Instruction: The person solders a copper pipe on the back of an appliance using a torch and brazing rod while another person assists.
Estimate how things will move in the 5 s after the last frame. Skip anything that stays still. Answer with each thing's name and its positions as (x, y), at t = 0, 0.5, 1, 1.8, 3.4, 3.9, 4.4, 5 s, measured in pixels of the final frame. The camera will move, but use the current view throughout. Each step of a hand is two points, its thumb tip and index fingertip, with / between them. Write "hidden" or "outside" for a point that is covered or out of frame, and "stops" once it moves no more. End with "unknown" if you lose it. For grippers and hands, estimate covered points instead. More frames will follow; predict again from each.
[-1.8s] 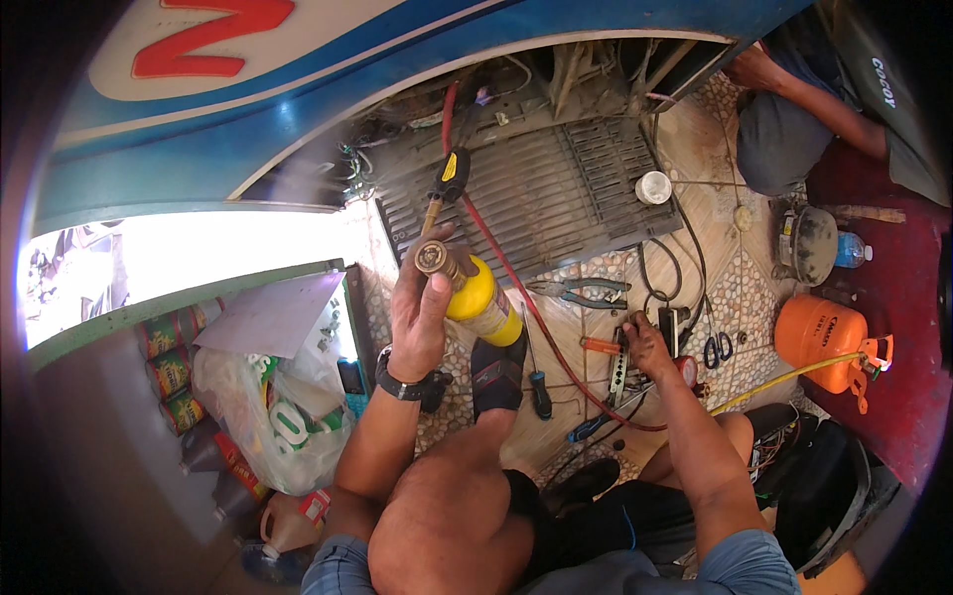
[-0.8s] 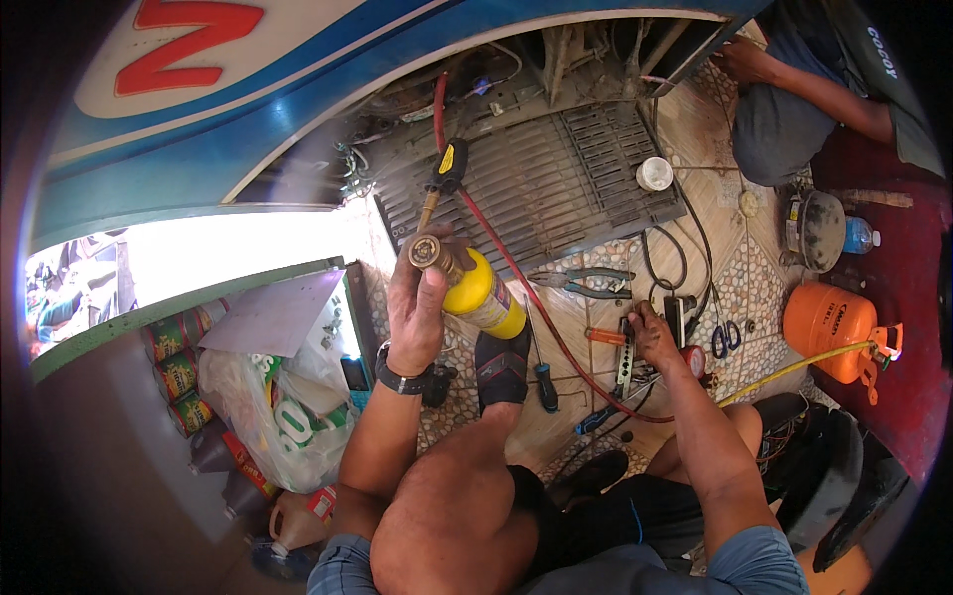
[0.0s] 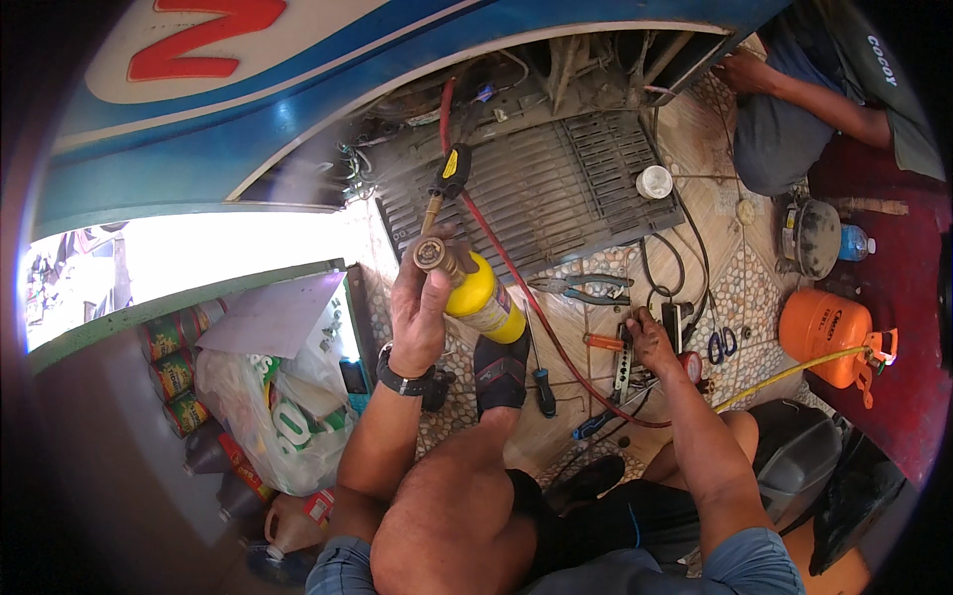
left hand: (439, 272)/(447, 237) (450, 271)/(446, 248) (439, 276)/(450, 240) (450, 273)/(451, 239) stops

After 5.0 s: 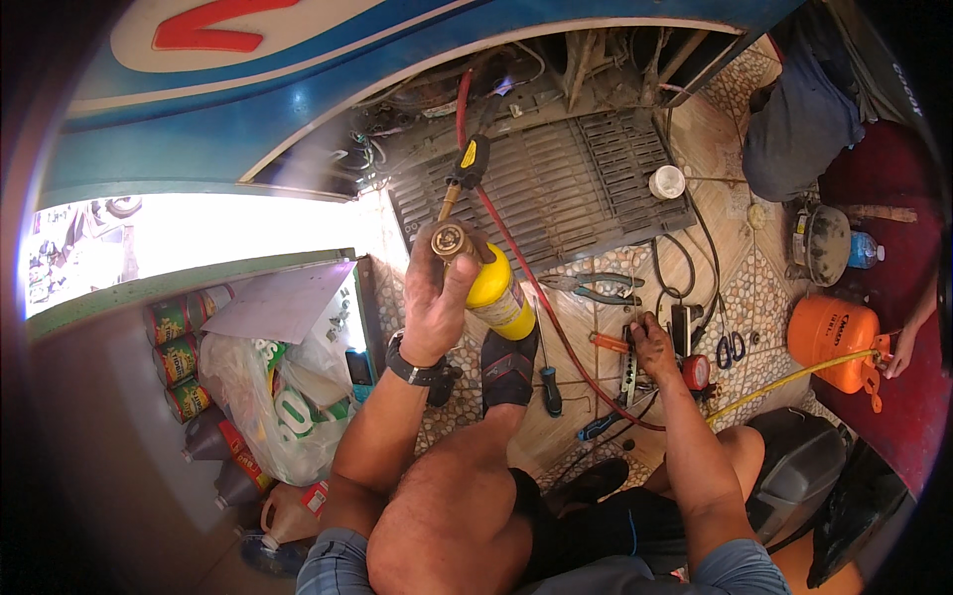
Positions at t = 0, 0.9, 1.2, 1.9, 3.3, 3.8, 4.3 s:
thin copper brazing rod: hidden hidden hidden hidden (611, 144) (604, 105) (593, 125)
right hand: (634, 324)/(639, 317) (633, 324)/(643, 315) (628, 327)/(636, 318) (632, 325)/(636, 321) (594, 138)/(604, 141) (545, 91)/(558, 91) (540, 102)/(552, 102)

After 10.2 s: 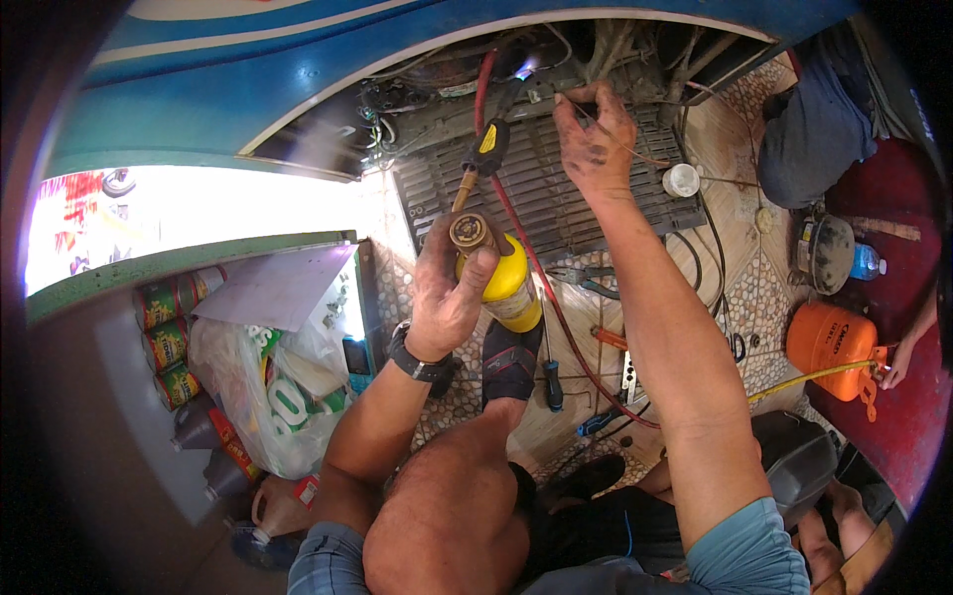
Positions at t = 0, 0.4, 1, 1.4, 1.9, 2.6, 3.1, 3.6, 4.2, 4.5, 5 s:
thin copper brazing rod: (608, 132) (607, 134) (608, 132) (607, 133) (607, 133) (607, 133) (606, 134) (627, 139) (612, 137) (599, 134) (587, 130)
right hand: (562, 101)/(576, 98) (564, 105)/(577, 102) (562, 101)/(579, 100) (562, 103)/(577, 102) (563, 101)/(577, 101) (562, 101)/(577, 99) (562, 101)/(577, 101) (590, 107)/(600, 112) (579, 110)/(592, 115) (577, 113)/(587, 118) (572, 114)/(580, 120)

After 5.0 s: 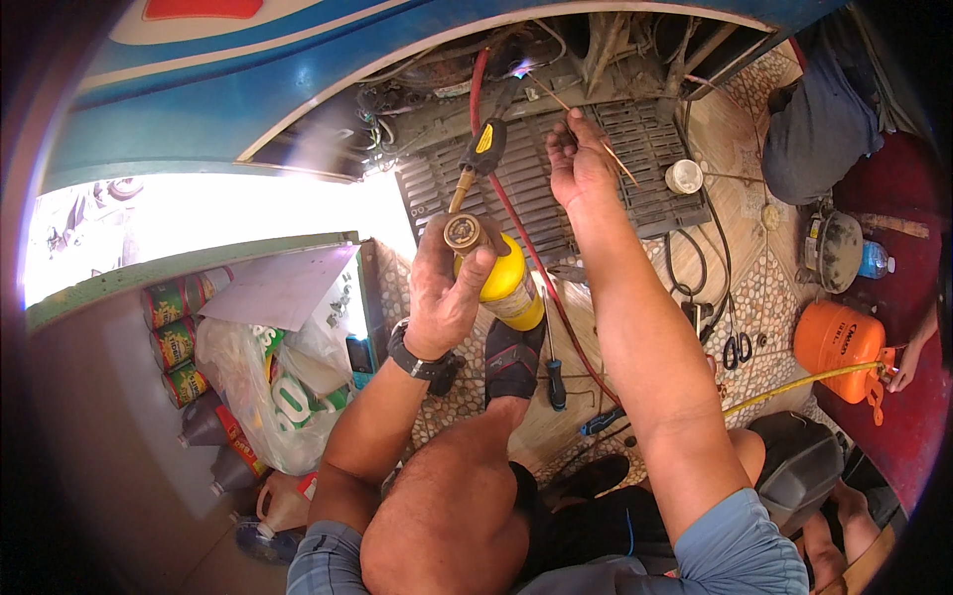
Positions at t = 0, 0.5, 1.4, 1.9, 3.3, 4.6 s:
thin copper brazing rod: (587, 126) (582, 124) (576, 124) (575, 123) (578, 124) (587, 72)
right hand: (571, 111)/(580, 116) (571, 110)/(578, 116) (570, 111)/(572, 115) (569, 112)/(573, 117) (568, 111)/(576, 116) (555, 72)/(560, 59)

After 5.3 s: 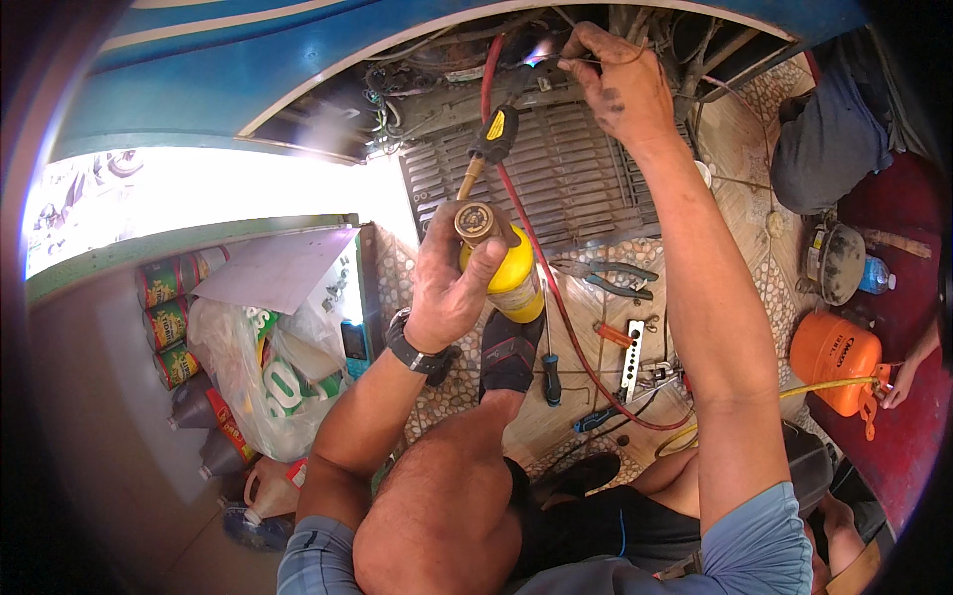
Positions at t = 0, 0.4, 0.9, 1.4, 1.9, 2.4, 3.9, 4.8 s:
thin copper brazing rod: (603, 61) (602, 58) (601, 57) (602, 57) (601, 60) (604, 76) (580, 102) (582, 101)
right hand: (571, 61)/(570, 48) (568, 59)/(569, 49) (567, 59)/(569, 46) (569, 57)/(569, 46) (569, 60)/(575, 50) (571, 69)/(577, 61) (578, 96)/(577, 96) (577, 93)/(580, 96)

